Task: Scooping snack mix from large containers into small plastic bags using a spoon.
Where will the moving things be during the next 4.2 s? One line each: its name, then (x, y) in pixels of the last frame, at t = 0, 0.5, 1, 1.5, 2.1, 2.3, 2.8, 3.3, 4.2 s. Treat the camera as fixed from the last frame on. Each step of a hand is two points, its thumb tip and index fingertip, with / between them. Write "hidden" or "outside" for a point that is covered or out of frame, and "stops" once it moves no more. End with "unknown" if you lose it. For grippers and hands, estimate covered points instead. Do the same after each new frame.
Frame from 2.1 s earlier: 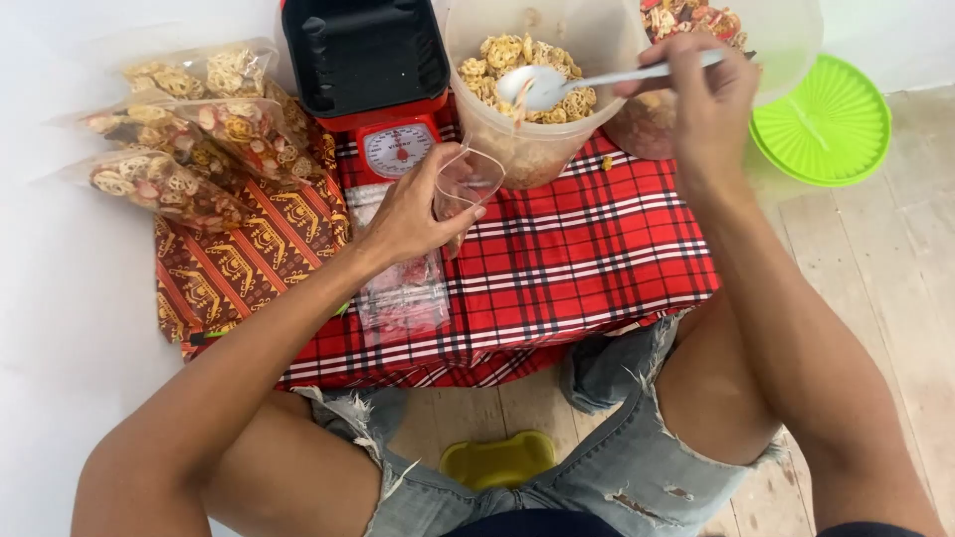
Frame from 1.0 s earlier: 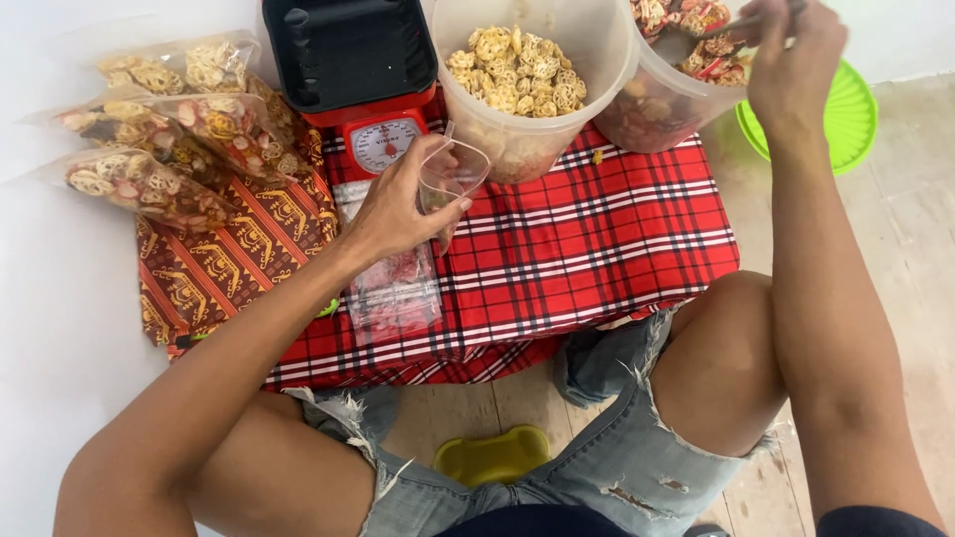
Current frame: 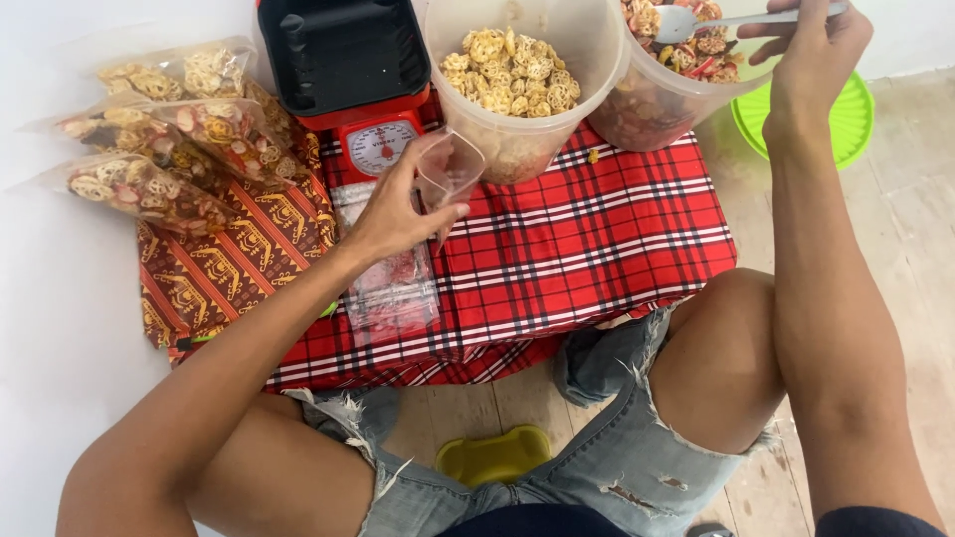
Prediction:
metal spoon: (728, 21) (716, 20) (576, 90) (480, 169) (491, 178) (481, 195) (479, 174) (476, 202) (710, 47)
small clear zip bag: (448, 173) (451, 179) (455, 178) (456, 180) (460, 199) (463, 204) (461, 195) (466, 204) (457, 190)
left hand: (467, 210)/(445, 131) (472, 217)/(448, 139) (478, 225)/(447, 138) (453, 248)/(439, 171) (451, 245)/(458, 226) (459, 252)/(461, 223) (457, 238)/(464, 212) (469, 244)/(473, 207) (456, 197)/(438, 157)
right hand: outside/(775, 16) outside/(755, 15) (633, 29)/(607, 62) (503, 150)/(486, 151) (495, 177)/(493, 176) (489, 189)/(496, 189) (483, 164)/(489, 163) (482, 187)/(481, 180) (771, 11)/(740, 27)

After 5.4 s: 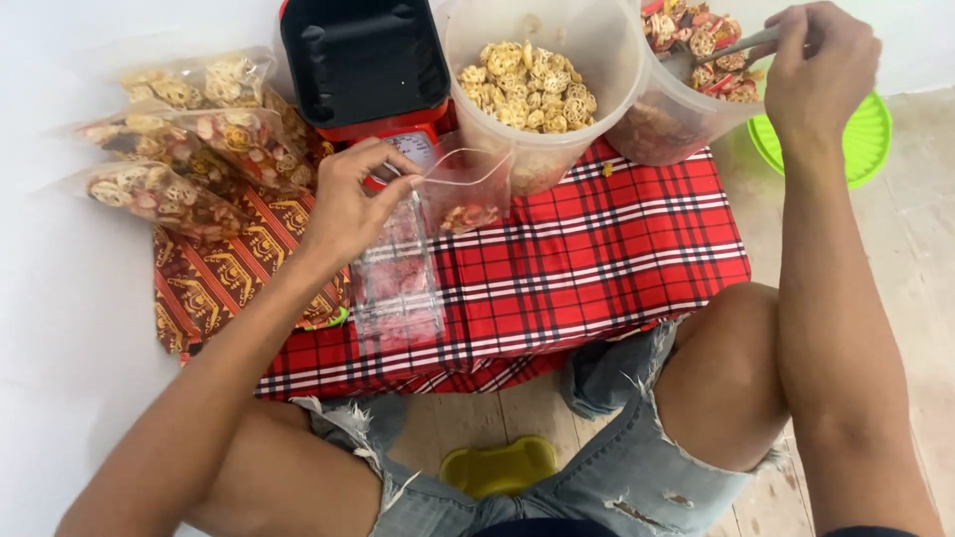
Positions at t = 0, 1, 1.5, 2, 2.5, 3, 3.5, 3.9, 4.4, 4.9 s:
metal spoon: (731, 49) (742, 29) (598, 72) (554, 94) (735, 67) (737, 68) (741, 30) (602, 80) (669, 74) (725, 68)
left hand: (424, 177)/(419, 179) (426, 178)/(430, 173) (429, 177)/(432, 176) (433, 188)/(435, 179) (453, 233)/(435, 186) (446, 222)/(449, 213) (441, 222)/(444, 220) (438, 222)/(446, 219) (441, 222)/(443, 220) (462, 217)/(441, 167)
right hand: (801, 10)/(770, 29) (833, 21)/(798, 28) (685, 32)/(658, 49) (645, 53)/(616, 60) (816, 27)/(785, 44) (815, 35)/(785, 54) (833, 26)/(800, 29) (687, 35)/(662, 55) outside/(756, 14) (788, 42)/(760, 65)

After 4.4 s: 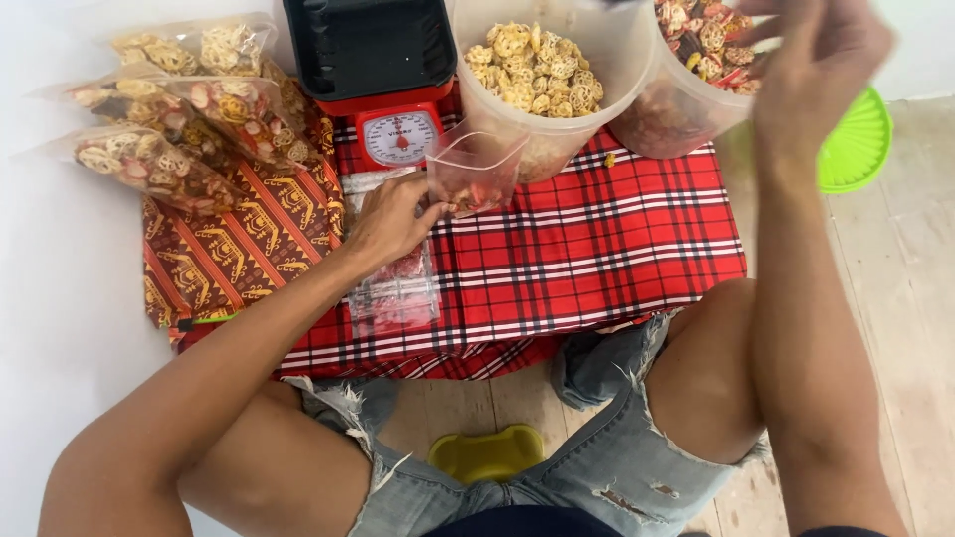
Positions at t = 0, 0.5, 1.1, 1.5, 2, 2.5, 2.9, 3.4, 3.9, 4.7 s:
metal spoon: (682, 63) (738, 60) (751, 36) (694, 28) (553, 88) (670, 67) (742, 53) (741, 45) (737, 63) (751, 37)
left hand: (443, 206)/(445, 205) (465, 202)/(445, 150) (457, 188)/(453, 161) (460, 199)/(453, 173) (457, 207)/(449, 190) (455, 208)/(451, 196) (464, 205)/(453, 166) (463, 204)/(459, 166) (463, 205)/(459, 170) (464, 205)/(463, 175)
right hand: outside/(776, 3) (804, 35)/(774, 58) (840, 36)/(809, 40) (771, 23)/(745, 25) (644, 47)/(613, 58) outside/(854, 3) (812, 19)/(773, 46) (830, 33)/(793, 40) (808, 33)/(772, 58) (803, 29)/(774, 24)

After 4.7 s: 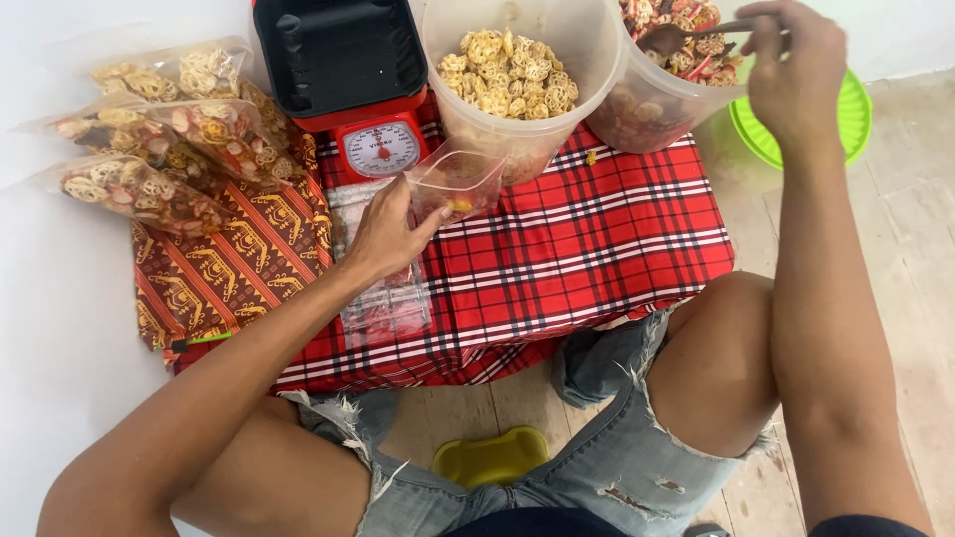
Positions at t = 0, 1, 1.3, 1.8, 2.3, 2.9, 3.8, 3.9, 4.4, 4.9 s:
metal spoon: (716, 28) (730, 19) (737, 10) (583, 69) (498, 159) (490, 158) (474, 172) (474, 188) (469, 184) (466, 182)
left hand: (446, 210)/(444, 181) (446, 207)/(443, 177) (445, 209)/(445, 178) (444, 209)/(444, 180) (443, 223)/(441, 189) (440, 221)/(432, 218) (430, 213)/(437, 188) (427, 212)/(432, 199) (437, 225)/(431, 197) (463, 234)/(444, 171)
right hand: (766, 17)/(738, 14) outside/(777, 12) outside/(780, 10) (666, 18)/(628, 42) (521, 139)/(511, 147) (484, 142)/(509, 143) (479, 164)/(487, 164) (477, 176)/(492, 177) (472, 170)/(487, 176) (475, 183)/(479, 177)

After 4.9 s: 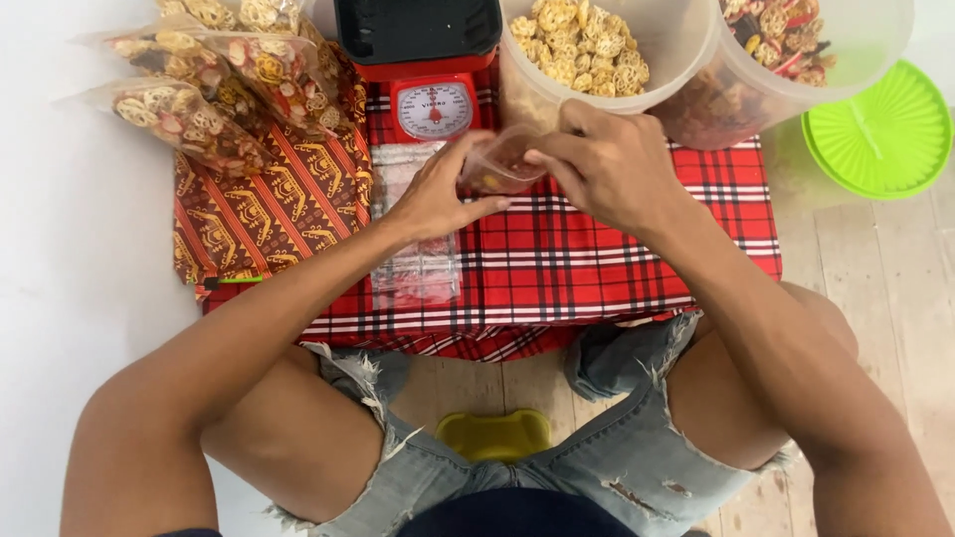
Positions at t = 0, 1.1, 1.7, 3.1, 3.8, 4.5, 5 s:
metal spoon: (525, 157) hidden (537, 173) (794, 31) (835, 20) (671, 62) (560, 138)
small clear zip bag: (500, 161) (515, 139) (526, 174) (500, 151) (513, 166) (503, 149) (507, 152)
left hand: (509, 211)/(498, 143) (548, 156)/(492, 85) (560, 209)/(504, 125) (534, 192)/(498, 92) (543, 205)/(523, 116) (536, 187)/(510, 100) (539, 192)/(513, 106)
right hand: (535, 158)/(539, 153) (502, 163)/(509, 176) (554, 161)/(561, 165) outside/(821, 16) (951, 5)/(894, 6) outside/(724, 31) (615, 88)/(594, 112)

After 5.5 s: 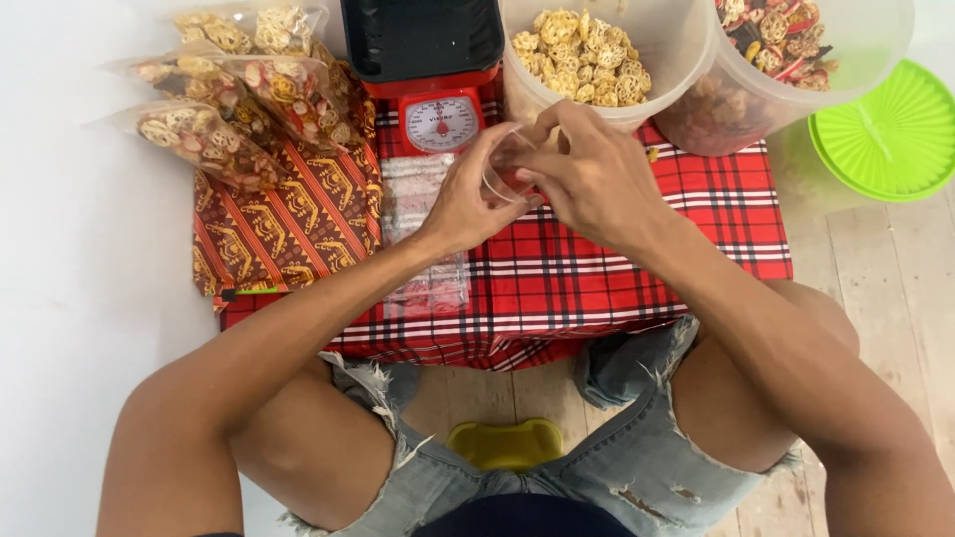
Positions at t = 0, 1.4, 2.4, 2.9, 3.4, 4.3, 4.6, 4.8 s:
metal spoon: (522, 167) (773, 5) (797, 43) (834, 25) (766, 18) (518, 161) hidden hidden
left hand: (543, 206)/(527, 127) (540, 190)/(502, 106) (539, 195)/(511, 108) (536, 188)/(515, 126) (535, 180)/(519, 132) (539, 197)/(524, 127) (536, 196)/(526, 127) (544, 200)/(534, 127)
right hand: (521, 165)/(522, 164) outside/(948, 3) (880, 9)/(831, 27) outside outside/(858, 23) (527, 155)/(529, 158) (520, 155)/(527, 170) (522, 175)/(521, 182)

